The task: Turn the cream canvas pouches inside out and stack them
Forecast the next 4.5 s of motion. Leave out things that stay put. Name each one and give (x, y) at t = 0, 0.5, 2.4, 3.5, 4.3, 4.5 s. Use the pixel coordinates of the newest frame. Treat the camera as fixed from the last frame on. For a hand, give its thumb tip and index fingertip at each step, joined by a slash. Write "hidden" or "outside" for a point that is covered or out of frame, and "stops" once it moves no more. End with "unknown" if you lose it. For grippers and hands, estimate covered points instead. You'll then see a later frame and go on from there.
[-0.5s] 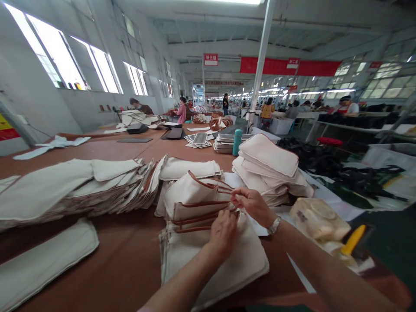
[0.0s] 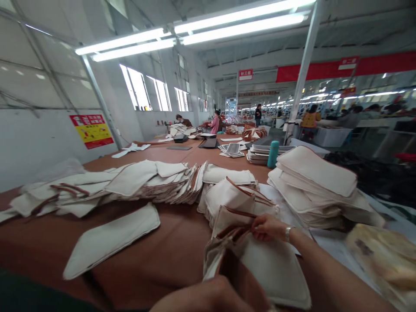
cream canvas pouch with brown lining: (237, 282) hidden outside outside outside outside
right hand: (250, 232)/(249, 231) (240, 238)/(238, 233) unknown

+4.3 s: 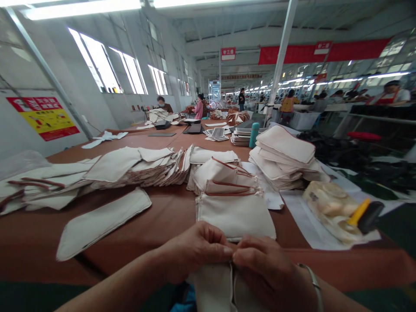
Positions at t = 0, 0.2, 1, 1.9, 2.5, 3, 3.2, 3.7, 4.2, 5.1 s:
cream canvas pouch with brown lining: (224, 286) (221, 291) (235, 290) (240, 285) (240, 277) (241, 277) (238, 282) (238, 285) (243, 288) (236, 271)
left hand: (238, 256)/(229, 265) (240, 266)/(241, 272) (242, 258)/(237, 265) (237, 253)/(238, 247) (221, 246)/(229, 250) (227, 249)/(227, 254) (225, 256)/(228, 258) (228, 248)/(228, 257) (234, 260)/(226, 267) (235, 282)/(215, 269)
right hand: (243, 264)/(238, 274) (247, 274)/(242, 260) (242, 264)/(238, 251) (242, 248)/(246, 260) (241, 247)/(236, 259) (238, 251)/(234, 262) (242, 260)/(239, 268) (247, 264)/(241, 270) (244, 264)/(250, 266) (255, 218)/(248, 193)

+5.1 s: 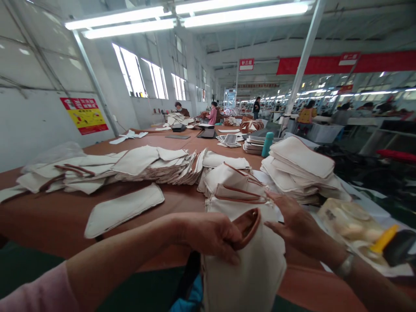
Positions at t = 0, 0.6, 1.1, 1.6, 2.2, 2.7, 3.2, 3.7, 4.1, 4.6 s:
cream canvas pouch with brown lining: (246, 264) (243, 268) (236, 275) (241, 280) (244, 284) (235, 284) (238, 293) (243, 294) (239, 278) (246, 283)
left hand: (245, 273)/(227, 260) (222, 262)/(234, 238) (244, 268)/(239, 258) (254, 266)/(245, 264) (245, 253)/(235, 261) (247, 238)/(241, 252) (256, 260)/(244, 269) (258, 261)/(241, 267) (256, 240)/(239, 252) (250, 242)/(226, 254)
right hand: (266, 222)/(259, 198) (248, 241)/(252, 241) (248, 252)/(247, 259) (255, 248)/(256, 262) (246, 253)/(251, 257) (252, 255)/(254, 257) (267, 273)/(262, 265) (271, 268)/(269, 276) (259, 241)/(263, 259) (262, 255)/(267, 264)

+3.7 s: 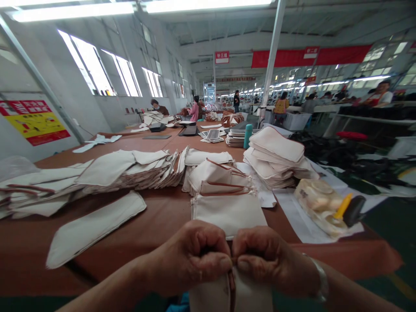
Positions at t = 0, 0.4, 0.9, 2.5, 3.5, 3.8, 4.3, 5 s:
cream canvas pouch with brown lining: (230, 289) (226, 274) (234, 277) (276, 129) (284, 142) stops
cream canvas pouch with brown lining: (229, 211) (229, 211) (229, 211) (230, 212) (200, 260) (181, 289) hidden outside
left hand: (233, 260)/(219, 269) (232, 238)/(218, 253) (226, 241)/(204, 258) (228, 189)/(228, 184) unknown
right hand: (245, 265)/(247, 270) (234, 238)/(241, 255) (239, 251)/(246, 258) (292, 133)/(303, 128) (233, 192)/(231, 191) (225, 195)/(221, 192) unknown

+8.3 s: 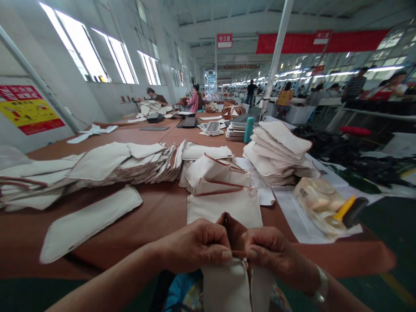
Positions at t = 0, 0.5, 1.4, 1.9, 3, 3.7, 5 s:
cream canvas pouch with brown lining: (235, 279) (196, 291) (209, 287) (225, 287) (229, 294) (236, 297) (236, 292)
left hand: (233, 256)/(219, 261) (236, 256)/(214, 261) (211, 274)/(207, 256) (225, 255)/(219, 260) (238, 258)/(223, 271) (239, 260)/(226, 273) (232, 278)/(233, 276)
right hand: (248, 254)/(259, 267) (228, 287)/(222, 274) (224, 256)/(234, 262) (231, 238)/(230, 256) (244, 272)/(238, 274) (247, 261)/(250, 273) (248, 258)/(256, 268)

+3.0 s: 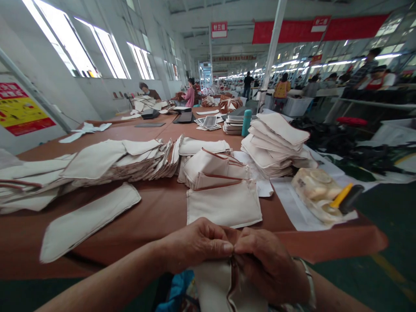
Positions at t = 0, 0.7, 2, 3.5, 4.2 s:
cream canvas pouch with brown lining: (229, 283) (236, 285) (236, 280) (235, 286) (230, 296)
left hand: (237, 248)/(223, 261) (238, 250)/(226, 263) (232, 267)/(232, 265) (217, 244)/(224, 250) (240, 254)/(216, 272)
right hand: (244, 261)/(238, 263) (246, 250)/(250, 261) (247, 247)/(255, 256) (235, 253)/(233, 252) (242, 266)/(233, 261)

